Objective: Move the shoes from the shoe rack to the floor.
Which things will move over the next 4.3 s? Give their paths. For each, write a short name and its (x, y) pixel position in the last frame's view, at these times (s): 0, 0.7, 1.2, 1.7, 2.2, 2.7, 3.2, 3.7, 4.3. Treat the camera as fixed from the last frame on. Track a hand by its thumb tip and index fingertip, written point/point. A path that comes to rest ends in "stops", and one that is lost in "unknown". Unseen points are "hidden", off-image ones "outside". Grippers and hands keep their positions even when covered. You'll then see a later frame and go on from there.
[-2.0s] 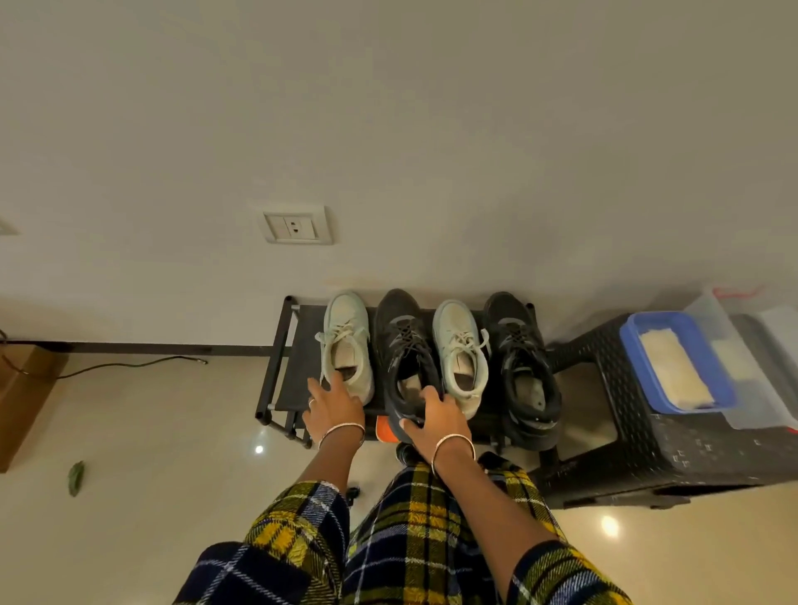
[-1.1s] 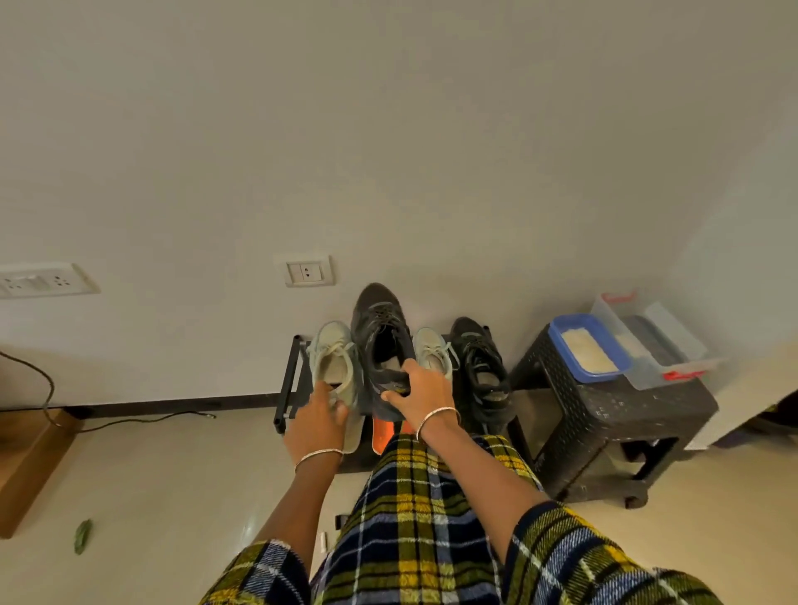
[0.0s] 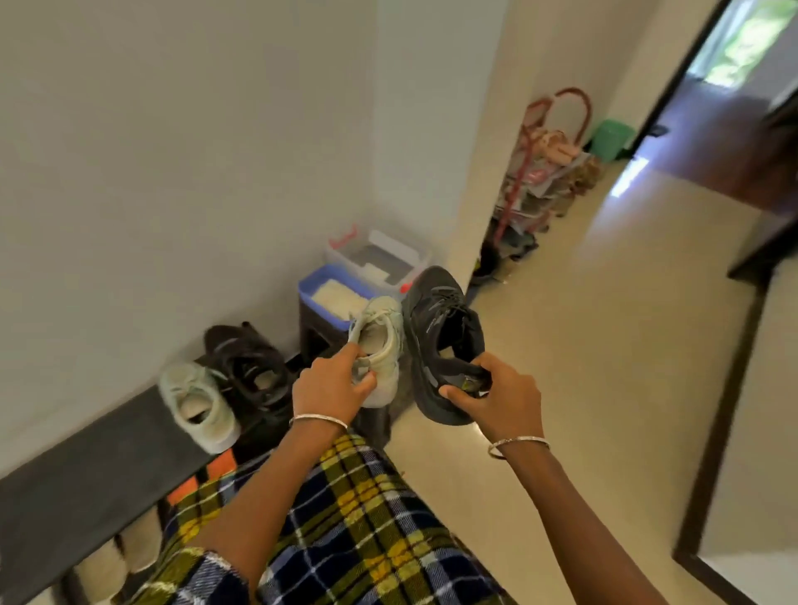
pale mint sneaker: (379, 347) (440, 398) (434, 409) (434, 417) stops
black sneaker: (441, 343) (478, 426) (464, 436) (462, 447) (460, 440) stops
pale mint sneaker: (198, 405) (198, 405) (198, 405) (198, 405) (198, 405) (198, 405) (193, 396) (198, 398) (208, 381)
black sneaker: (249, 365) (249, 365) (249, 365) (249, 365) (249, 365) (249, 365) (252, 368) (255, 365) (254, 349)
left hand: (373, 369)/(360, 357) (436, 402)/(433, 392) (429, 424)/(424, 417) (414, 437)/(416, 433) (410, 445)/(413, 444) (391, 375)/(394, 379) (214, 418)/(198, 406) (226, 417)/(210, 424) (224, 397)/(207, 408)
right hand: (440, 388)/(465, 378) (466, 432)/(483, 435) (451, 446)/(465, 452) (442, 477)/(447, 478) (444, 459)/(446, 464) (422, 391)/(422, 401) (274, 390)/(282, 372) (272, 404)/(269, 389) (275, 392)/(276, 378)

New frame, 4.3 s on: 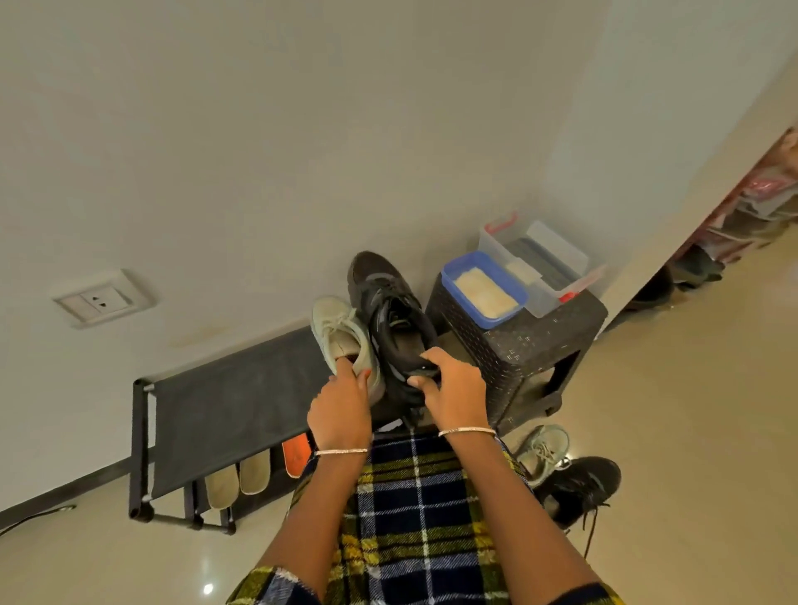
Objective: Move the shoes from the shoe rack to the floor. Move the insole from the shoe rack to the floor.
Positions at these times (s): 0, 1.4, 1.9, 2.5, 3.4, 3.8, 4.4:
pale mint sneaker: (345, 346) (638, 517) (622, 529) (605, 530) (613, 536) stops
black sneaker: (393, 324) (690, 567) (660, 571) (643, 568) (663, 589) stops
left hand: (365, 369)/(346, 374) (638, 530)/(623, 519) (617, 548)/(607, 539) (582, 557)/(579, 552) (574, 428)/(568, 428) (496, 384)/(502, 382) (253, 489)/(260, 492)
right hand: (414, 379)/(417, 363) (670, 598)/(685, 602) (635, 600)/outside outside (580, 462)/(569, 456) (542, 417)/(534, 408) (350, 429)/(336, 426)

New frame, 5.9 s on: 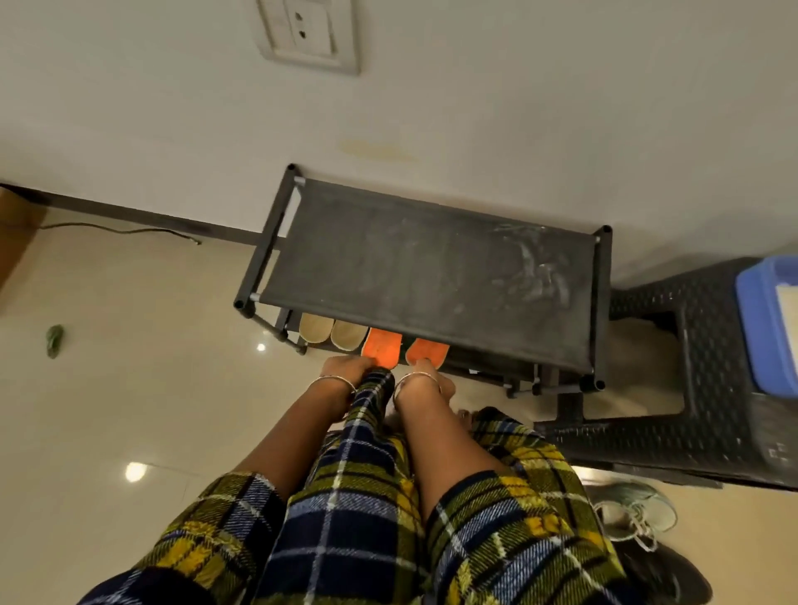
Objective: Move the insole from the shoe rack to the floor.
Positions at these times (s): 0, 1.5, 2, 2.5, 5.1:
orange insole: (382, 347) outside (79, 594) (111, 571) (151, 546)
orange insole: (426, 352) (141, 489) (139, 493) (139, 497) (169, 492)
left hand: (381, 363)/(378, 371) outside unknown
right hand: (413, 361)/(408, 373) (91, 524)/(103, 512) unknown

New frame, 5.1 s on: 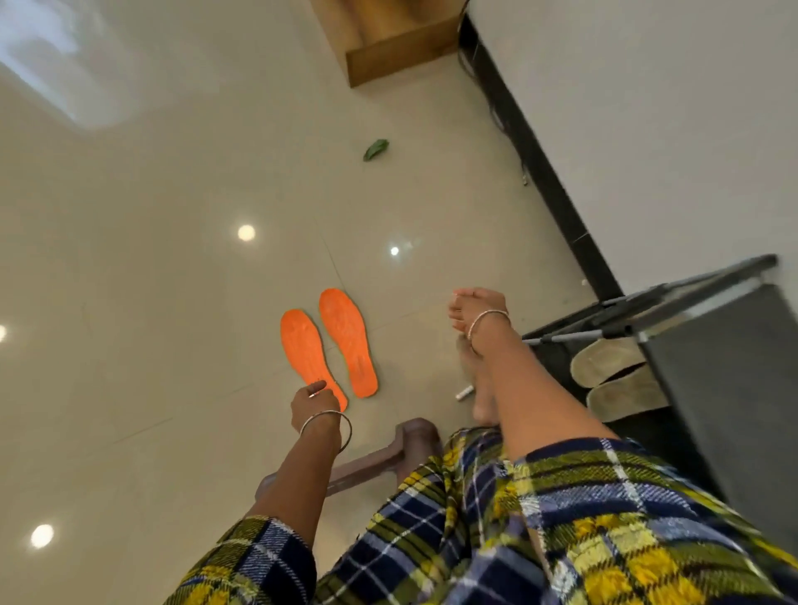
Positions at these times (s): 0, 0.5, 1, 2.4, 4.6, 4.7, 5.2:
beige insole: (606, 361) (606, 361) (606, 361) (491, 380) (384, 336) stops
beige insole: (626, 395) (626, 395) (626, 395) (625, 393) (419, 333) stops
left hand: (326, 397)/(330, 389) (517, 357)/(521, 366) (560, 370)/(560, 376) (455, 414)/(460, 418) (387, 367)/(391, 361) (388, 367)/(392, 358) (445, 405)/(452, 390)
right hand: (447, 307)/(443, 297) (625, 423)/(612, 420) (617, 419)/(607, 421) (653, 405)/(651, 411) (464, 315)/(456, 317) (474, 310)/(463, 308) (606, 384)/(591, 378)

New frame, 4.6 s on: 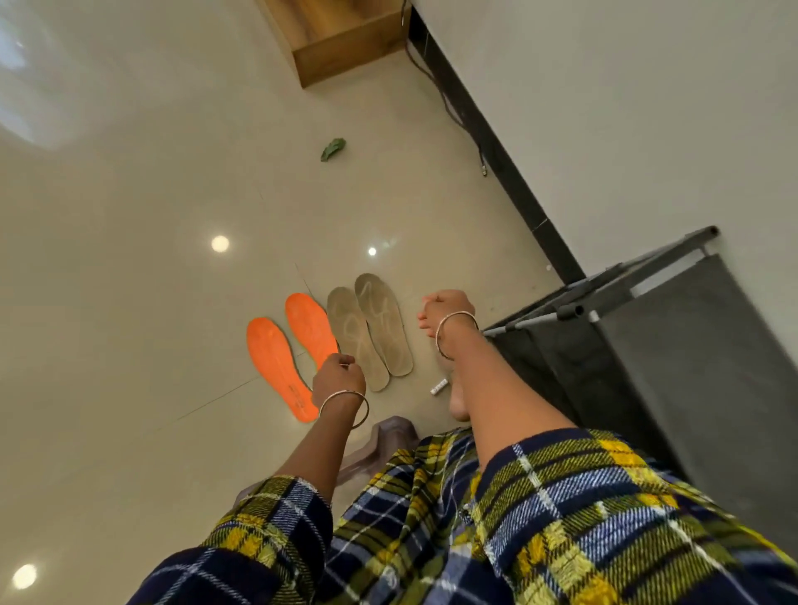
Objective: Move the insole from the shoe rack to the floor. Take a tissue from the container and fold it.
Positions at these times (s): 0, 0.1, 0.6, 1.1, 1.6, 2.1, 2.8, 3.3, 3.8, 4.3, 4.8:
left hand: (351, 367)/(356, 361) (350, 367)/(355, 357) (392, 402)/(400, 385) outside outside outside outside outside outside outside outside
right hand: (426, 308)/(417, 311) (433, 302)/(420, 301) (546, 367)/(529, 361) outside unknown

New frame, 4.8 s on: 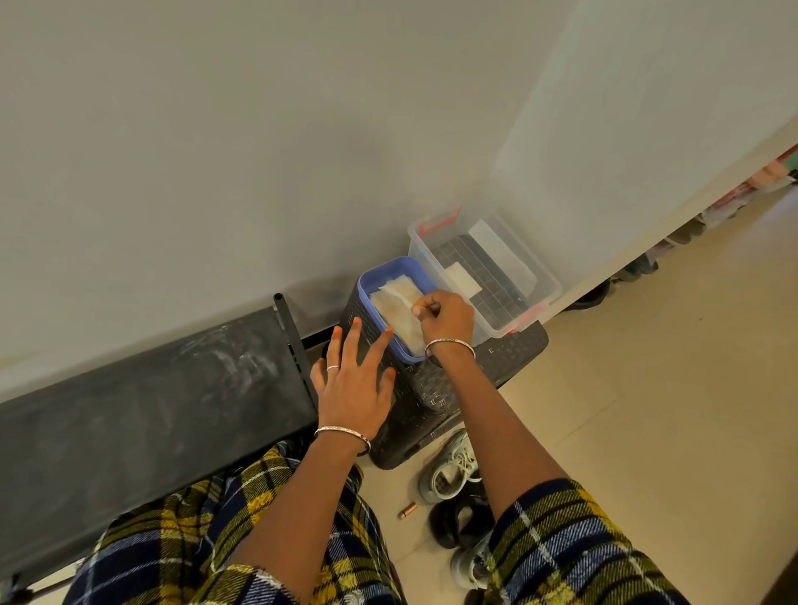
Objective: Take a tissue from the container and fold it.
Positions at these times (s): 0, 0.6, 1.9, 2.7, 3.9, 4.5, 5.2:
white tissue: (400, 299) (405, 299) (430, 290) (403, 273) (410, 336) (394, 340) (402, 300)
left hand: (389, 367)/(385, 328) (419, 326)/(408, 306) (422, 295)/(403, 294) (402, 276)/(398, 256) (389, 285)/(396, 288) (403, 280)/(406, 290) (357, 251)/(367, 264)
right hand: (421, 311)/(413, 309) (428, 303)/(422, 298) (463, 269)/(457, 266) (416, 296)/(416, 293) (437, 308)/(429, 291) (413, 296)/(431, 264) (481, 314)/(480, 306)

